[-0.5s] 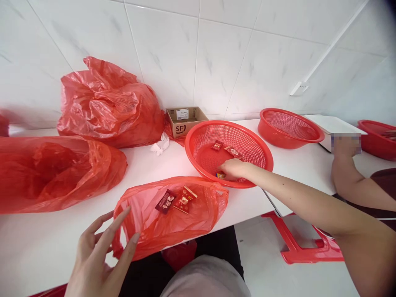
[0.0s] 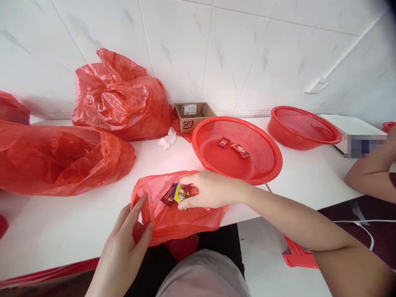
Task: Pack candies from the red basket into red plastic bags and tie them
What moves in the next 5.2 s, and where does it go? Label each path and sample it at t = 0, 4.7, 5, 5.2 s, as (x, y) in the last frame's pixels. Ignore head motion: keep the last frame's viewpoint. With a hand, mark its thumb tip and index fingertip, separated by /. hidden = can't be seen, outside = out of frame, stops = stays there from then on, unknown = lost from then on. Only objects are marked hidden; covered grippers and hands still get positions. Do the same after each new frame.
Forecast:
small red plastic bag: (176, 208) (155, 218) (151, 225) (143, 231)
left hand: (152, 217)/(146, 195) (64, 219)/(56, 213) unknown
right hand: (181, 210)/(186, 199) (228, 156)/(235, 159) (192, 150)/(200, 154) (127, 173)/(142, 173)

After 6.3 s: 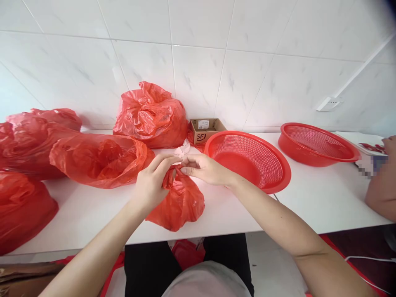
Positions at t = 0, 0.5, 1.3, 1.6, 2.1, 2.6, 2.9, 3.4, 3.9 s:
small red plastic bag: (176, 202) (172, 195) (179, 190) (183, 197) (186, 200) (180, 197) (185, 202) (172, 200) (175, 207)
left hand: (169, 172)/(181, 162) (164, 175)/(172, 165) (170, 177)/(173, 171) (172, 190)/(175, 182) (174, 197)/(178, 189) (169, 181)/(182, 180) (182, 183)/(179, 194) (176, 194)/(177, 191) (167, 191)/(169, 187)
right hand: (181, 169)/(180, 171) (179, 169)/(181, 173) (185, 166)/(181, 164) (191, 174)/(187, 171) (194, 181)/(191, 186) (181, 172)/(184, 177) (169, 175)/(172, 178) (183, 191)/(181, 185) (174, 193)/(173, 182)

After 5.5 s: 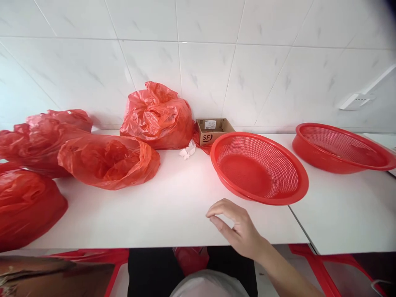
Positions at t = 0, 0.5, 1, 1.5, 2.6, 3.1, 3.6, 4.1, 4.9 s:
small red plastic bag: hidden hidden hidden hidden (94, 159) (120, 178) (147, 197) (173, 217) (185, 214)
round red plastic basket: (259, 167) (259, 167) (259, 167) (294, 157) (325, 151) stops
round red plastic basket: (342, 148) (342, 148) (347, 149) (361, 107) (249, 162) (245, 159) stops
large open red bag of plastic bags: (109, 162) (109, 162) (109, 162) (109, 162) (123, 163) (111, 176) (129, 160) stops
right hand: (212, 219)/(206, 219) (306, 157)/(309, 150) (320, 162)/(320, 157) (360, 149)/(346, 142) (237, 188)/(234, 175) (136, 218)/(143, 174) (159, 172)/(150, 160) (187, 223)/(180, 205) (190, 221)/(179, 220)

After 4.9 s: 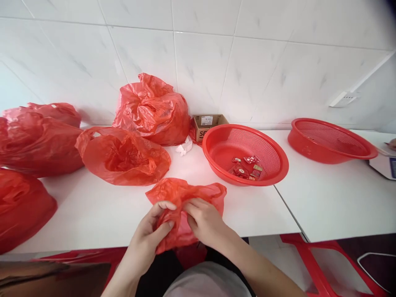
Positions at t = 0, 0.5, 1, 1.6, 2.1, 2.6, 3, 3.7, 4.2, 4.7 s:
small red plastic bag: (184, 210) (176, 212) (194, 211) (206, 231) (204, 214) (204, 209) (206, 217) stops
bunch of dark red candy packets: (239, 168) (239, 168) (239, 168) (239, 168) (238, 156) (216, 196) (216, 208) (209, 210) stops
bunch of red polka-dot and gold candy packets: (254, 163) (254, 163) (254, 163) (254, 163) (254, 163) (254, 163) (254, 163) (247, 169) (244, 172) (242, 157)
left hand: (179, 219)/(176, 212) (153, 210)/(151, 199) (158, 200)/(171, 195) (176, 225)/(182, 201) (177, 205)/(178, 191) (187, 203)/(184, 187) (185, 206)/(182, 188) (182, 210)/(179, 187) (174, 212)/(175, 193) (171, 218)/(173, 199)
right hand: (190, 217)/(178, 216) (203, 215)/(197, 217) (220, 212)/(213, 220) (244, 164)/(236, 155) (242, 160)/(240, 155) (220, 194)/(211, 194) (225, 210)/(216, 195) (231, 163)/(227, 159) (249, 181)/(242, 170) (246, 158)/(245, 153)

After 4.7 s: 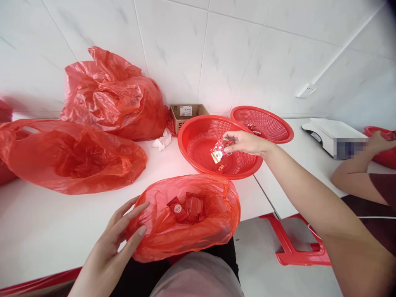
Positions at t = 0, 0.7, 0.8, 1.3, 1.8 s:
bunch of red polka-dot and gold candy packets: (221, 149) (183, 195) (181, 200) (170, 209) (170, 209)
right hand: (225, 150)/(224, 144) (186, 204)/(183, 193) (187, 206)/(182, 196) (197, 187)/(189, 171) (224, 178)/(222, 175)

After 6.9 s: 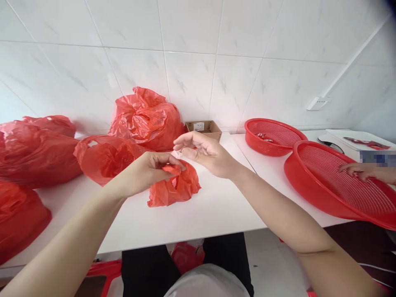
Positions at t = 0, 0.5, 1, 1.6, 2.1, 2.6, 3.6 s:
small red plastic bag: (174, 185) (179, 200) (194, 181) (200, 215) (190, 210) (189, 205) (183, 187)
left hand: (176, 174)/(180, 173) (162, 169)/(176, 159) (170, 196)/(179, 205) (197, 199)/(193, 197) (187, 199)/(183, 203) (180, 179)/(185, 183) (182, 185)/(184, 183)
right hand: (182, 157)/(175, 151) (181, 162)/(174, 168) (197, 158)/(190, 159) (182, 159)/(181, 169) (182, 160)/(180, 170) (183, 157)/(179, 155) (194, 183)/(191, 175)

